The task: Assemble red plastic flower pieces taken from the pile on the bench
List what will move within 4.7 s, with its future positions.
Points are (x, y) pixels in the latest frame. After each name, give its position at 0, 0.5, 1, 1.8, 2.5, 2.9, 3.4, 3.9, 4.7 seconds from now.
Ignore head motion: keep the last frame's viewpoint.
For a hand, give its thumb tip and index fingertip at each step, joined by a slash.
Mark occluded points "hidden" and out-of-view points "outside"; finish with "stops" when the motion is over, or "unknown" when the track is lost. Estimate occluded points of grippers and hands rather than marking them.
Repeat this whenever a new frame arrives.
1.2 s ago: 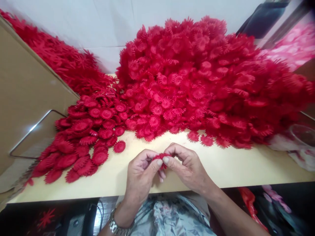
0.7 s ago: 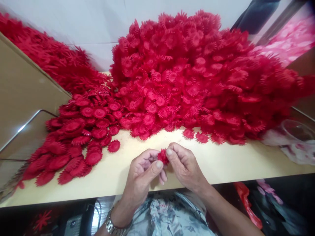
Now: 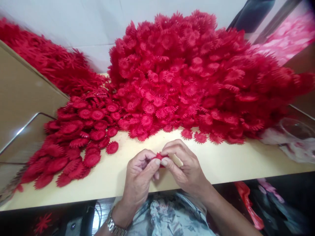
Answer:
stack of red flower pieces: (160, 159) (158, 154) (151, 151) (153, 154) (151, 164) (156, 160) (153, 159) (151, 169) (152, 168)
red fringed flower piece: hidden hidden hidden hidden hidden (161, 158) (171, 134) stops
left hand: (160, 159)/(158, 164) (153, 153)/(151, 162) (149, 148)/(149, 151) (153, 152)/(152, 155) (151, 155)/(152, 172) (150, 158)/(154, 171) (154, 156)/(155, 161) (152, 155)/(149, 174) (157, 164)/(154, 168)
right hand: (164, 160)/(162, 158) (178, 145)/(177, 150) (176, 135)/(172, 130) (164, 150)/(159, 152) (154, 165)/(156, 167) (165, 156)/(166, 165) (178, 137)/(178, 138) (153, 167)/(158, 170) (166, 157)/(165, 165)

